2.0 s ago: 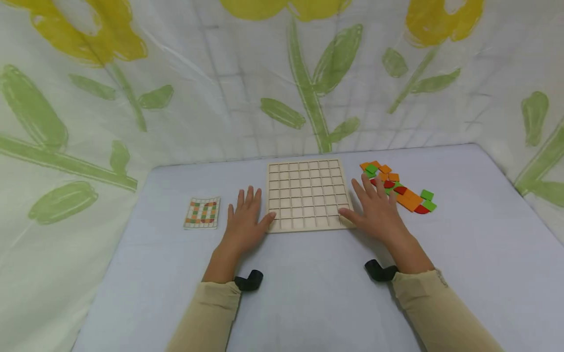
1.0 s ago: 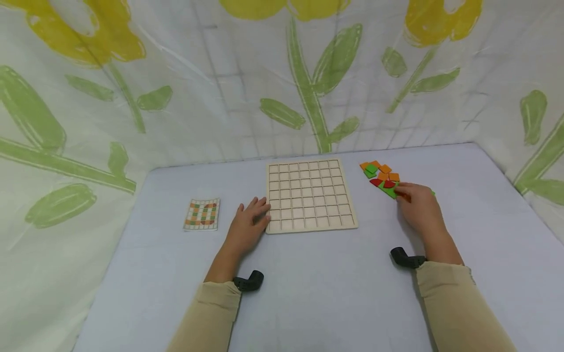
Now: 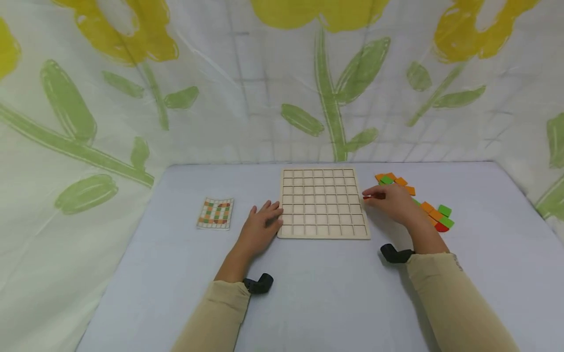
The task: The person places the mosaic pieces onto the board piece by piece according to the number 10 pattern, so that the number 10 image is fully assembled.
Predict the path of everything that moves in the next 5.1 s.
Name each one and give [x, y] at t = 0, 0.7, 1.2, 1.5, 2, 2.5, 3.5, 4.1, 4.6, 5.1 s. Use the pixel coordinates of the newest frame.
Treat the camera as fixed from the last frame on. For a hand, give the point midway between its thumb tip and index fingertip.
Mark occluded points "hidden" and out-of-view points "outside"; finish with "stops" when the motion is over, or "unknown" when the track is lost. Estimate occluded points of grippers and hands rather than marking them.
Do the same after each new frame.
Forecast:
red quarter-circle mosaic tile: [368, 198] [338, 180] stops
orange square mosaic tile: [380, 177] hidden hidden hidden hidden hidden [376, 178] [370, 182] [360, 176] [329, 179]
left hand: [279, 215] [279, 214] [278, 213] [279, 212] [279, 203] [278, 203] unknown
right hand: [360, 199] [337, 178] [336, 181] [336, 181] [338, 181] [340, 177] [373, 178] [364, 182] [356, 176] [325, 180]

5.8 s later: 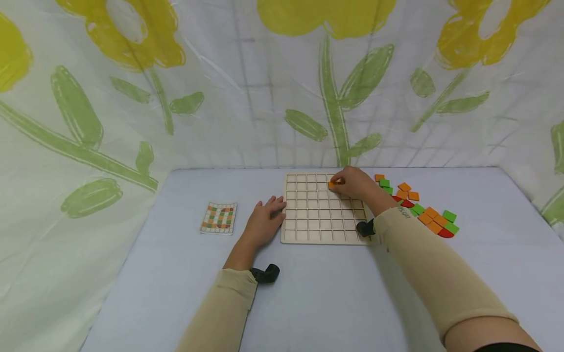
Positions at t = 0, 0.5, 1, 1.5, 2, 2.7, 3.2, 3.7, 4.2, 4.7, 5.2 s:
green square mosaic tile: [384, 184] [384, 184] [384, 184] [384, 184] [383, 184] [348, 193] stops
right hand: [327, 185] [329, 185] [368, 173] [381, 184] [380, 185] [345, 193] [342, 195] [342, 194] [343, 194] [357, 181] [380, 177]

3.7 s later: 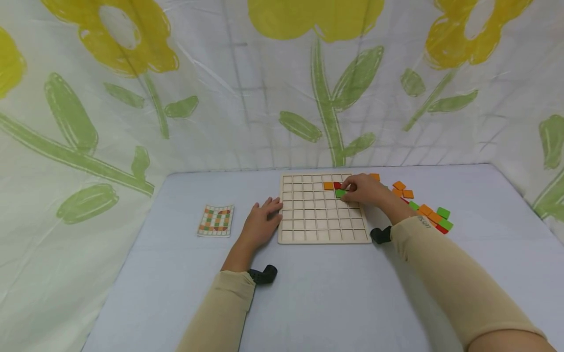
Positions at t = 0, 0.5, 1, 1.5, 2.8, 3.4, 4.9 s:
orange square mosaic tile: [375, 177] [375, 177] [375, 177] [375, 177] [361, 180] [342, 193] [340, 202]
right hand: [338, 194] [339, 194] [352, 180] [375, 177] [358, 182] [340, 196] [338, 204]

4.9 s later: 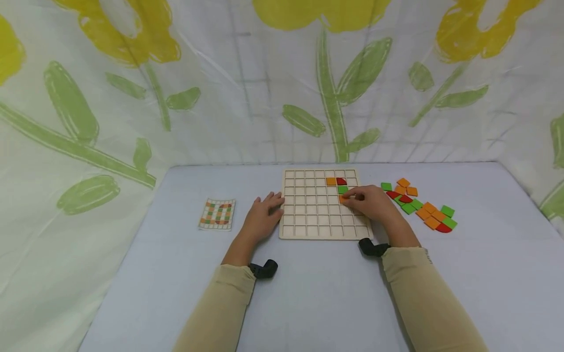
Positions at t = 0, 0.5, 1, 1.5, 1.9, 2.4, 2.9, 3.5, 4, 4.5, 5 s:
green square mosaic tile: [386, 187] [386, 187] [386, 187] [379, 191] [378, 191] [369, 189] [348, 206] stops
right hand: [340, 200] [341, 197] [379, 184] [377, 191] [378, 193] [368, 192] [348, 207] [344, 209] [344, 209] [344, 208] [383, 189]

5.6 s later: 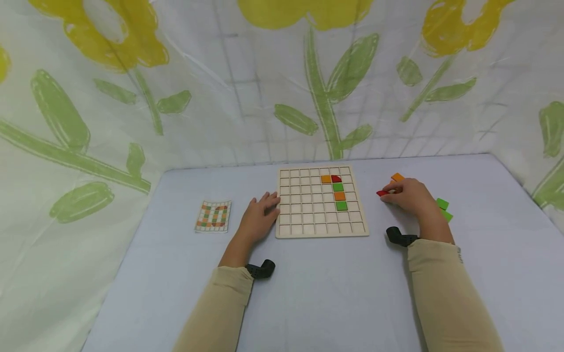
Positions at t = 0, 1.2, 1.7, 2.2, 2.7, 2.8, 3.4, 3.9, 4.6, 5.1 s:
red quarter-circle mosaic tile: [382, 194] [358, 199] [344, 214] stops
orange square mosaic tile: [394, 185] [394, 185] [394, 185] [394, 185] [394, 185] [394, 185] [394, 185] [376, 188] [373, 193] [355, 192]
right hand: [379, 195] [356, 198] [343, 213] [341, 215] [341, 214] [341, 214] [377, 183] [372, 187] [371, 193] [353, 195]

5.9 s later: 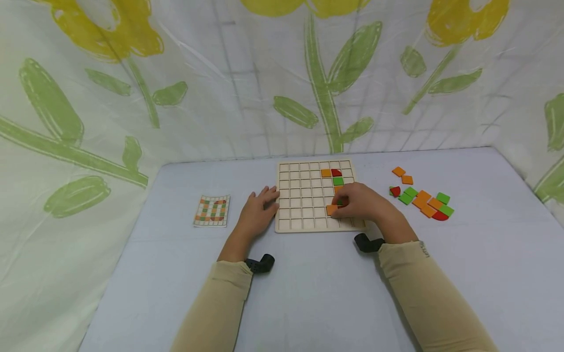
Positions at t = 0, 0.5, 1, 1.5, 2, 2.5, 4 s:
red quarter-circle mosaic tile: [395, 191] [395, 191] [395, 191] [395, 191] [394, 189] [393, 187] [316, 207]
right hand: [330, 214] [328, 214] [328, 213] [333, 203] [382, 185] [388, 188] [314, 209]

